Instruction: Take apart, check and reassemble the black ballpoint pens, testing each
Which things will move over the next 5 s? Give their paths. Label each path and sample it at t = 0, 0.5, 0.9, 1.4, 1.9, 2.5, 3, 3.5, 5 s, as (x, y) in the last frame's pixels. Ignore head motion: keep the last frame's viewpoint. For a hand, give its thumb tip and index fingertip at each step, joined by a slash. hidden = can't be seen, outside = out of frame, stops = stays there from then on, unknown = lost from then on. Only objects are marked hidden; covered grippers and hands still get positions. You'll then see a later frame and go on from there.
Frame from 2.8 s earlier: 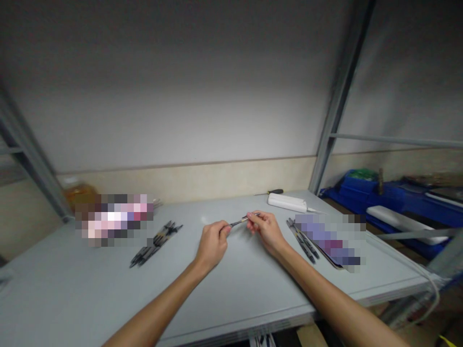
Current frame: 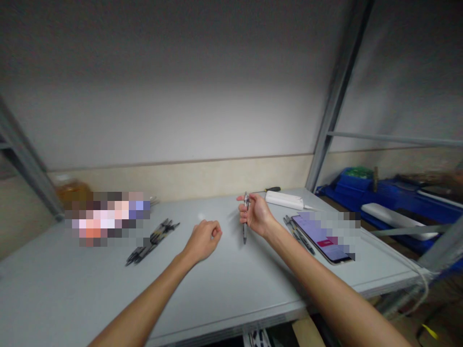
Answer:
black ballpoint pen: (245, 218) (260, 213) (272, 217) (278, 218) (282, 219) (285, 226) (288, 233) stops
left hand: (220, 231)/(221, 236) (219, 232)/(221, 236) (219, 232)/(221, 236) (219, 232)/(220, 236) (218, 233)/(220, 236) (208, 227)/(210, 223) (178, 224)/(178, 219) (180, 223)/(179, 215) (227, 230)/(227, 227)
right hand: (247, 195)/(241, 197) (256, 214)/(258, 214) (270, 215)/(273, 215) (278, 219)/(277, 217) (282, 220)/(280, 216) (264, 223)/(264, 217) (246, 229)/(243, 225) (246, 230)/(244, 228) (231, 244)/(230, 240)

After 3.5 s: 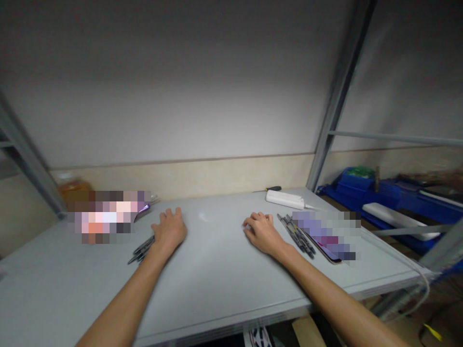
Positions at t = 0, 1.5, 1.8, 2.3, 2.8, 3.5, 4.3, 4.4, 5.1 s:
black ballpoint pen: hidden (232, 240) (231, 226) (236, 229) (234, 230) (235, 229) (230, 221) (231, 219) (233, 212)
left hand: (181, 222)/(180, 214) (227, 228)/(227, 225) (223, 231)/(224, 227) (234, 232)/(229, 234) (231, 225)/(229, 241) (227, 221)/(220, 238) (216, 213)/(213, 229) (215, 212)/(212, 228) (220, 217)/(218, 211)
right hand: (247, 228)/(244, 227) (232, 243)/(231, 239) (244, 221)/(244, 229) (238, 230)/(243, 234) (238, 221)/(242, 228) (239, 221)/(243, 227) (237, 221)/(241, 219) (240, 219)/(242, 220) (247, 211)/(247, 216)

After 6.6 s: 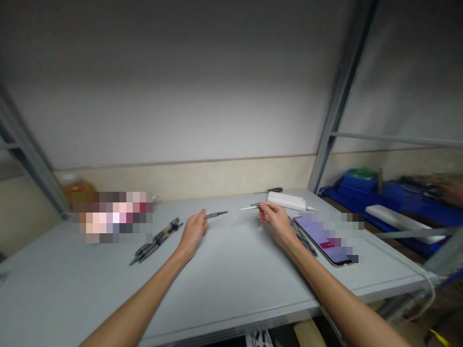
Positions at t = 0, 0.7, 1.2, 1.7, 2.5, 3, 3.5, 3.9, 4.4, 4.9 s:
black ballpoint pen: (218, 214) (220, 215) (220, 215) (230, 216) (233, 218) (233, 219) (234, 221) (232, 221) (239, 224) (236, 223)
left hand: (207, 208)/(203, 226) (207, 210)/(204, 228) (207, 209)/(205, 228) (214, 212)/(212, 228) (219, 218)/(215, 222) (220, 219)/(216, 221) (220, 220)/(216, 222) (219, 220)/(214, 223) (220, 224)/(221, 227) (226, 225)/(226, 231)
right hand: (259, 202)/(260, 212) (257, 204)/(259, 215) (256, 203)/(258, 215) (247, 212)/(245, 216) (247, 214)/(247, 223) (246, 214)/(249, 232) (246, 214)/(249, 232) (244, 220)/(244, 225) (247, 220)/(249, 230) (246, 216)/(251, 228)

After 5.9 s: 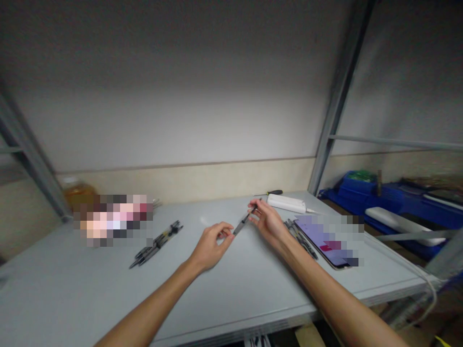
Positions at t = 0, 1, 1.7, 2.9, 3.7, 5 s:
black ballpoint pen: (245, 219) (263, 217) (264, 221) (290, 246) (290, 242) (288, 237)
left hand: (233, 236)/(236, 232) (227, 235)/(228, 242) (226, 237)/(227, 244) (226, 238)/(228, 245) (226, 239)/(228, 245) (187, 229)/(195, 223)
right hand: (256, 200)/(252, 203) (261, 188)/(266, 199) (261, 192)/(267, 200) (276, 229)/(278, 223) (284, 225)/(272, 222) (250, 234)/(248, 236)

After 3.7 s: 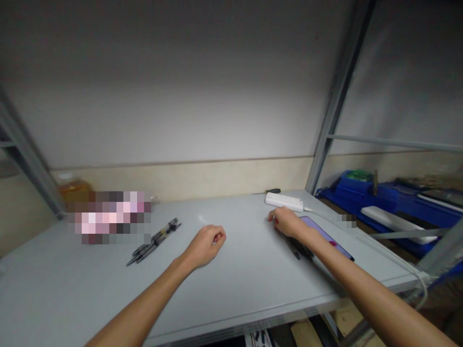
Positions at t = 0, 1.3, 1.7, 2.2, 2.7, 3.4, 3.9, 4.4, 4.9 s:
black ballpoint pen: hidden hidden (207, 239) (226, 231) (230, 229) (231, 231) (236, 242) (233, 240) (233, 238)
left hand: (224, 236)/(225, 243) (185, 226)/(192, 221) (223, 232)/(226, 225) (220, 233)/(220, 229) (201, 225)/(194, 233) (220, 235)/(224, 221) (231, 242)/(229, 245) (233, 245)/(227, 250) (235, 241)/(222, 252)
right hand: (281, 223)/(269, 220) (247, 232)/(246, 234) (232, 240)/(229, 230) (235, 231)/(236, 232) (245, 228)/(245, 230) (242, 230)/(243, 234) (235, 252)/(239, 252) (236, 239)/(238, 240) (234, 232)/(237, 234)

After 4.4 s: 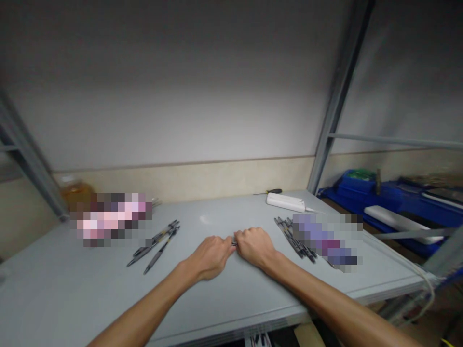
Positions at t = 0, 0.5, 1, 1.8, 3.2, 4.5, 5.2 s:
black ballpoint pen: (234, 242) (235, 239) (234, 233) (234, 228) (233, 224) (229, 218) (235, 224)
left hand: (234, 247)/(228, 252) (236, 242)/(223, 254) (228, 232)/(227, 243) (224, 225)/(224, 239) (217, 217)/(212, 235) (206, 212)/(202, 230) (219, 222)/(216, 229)
right hand: (237, 241)/(239, 241) (235, 233)/(238, 235) (241, 229)/(241, 231) (241, 222)/(244, 226) (242, 226)/(242, 222) (251, 215)/(249, 213) (242, 222)/(242, 224)

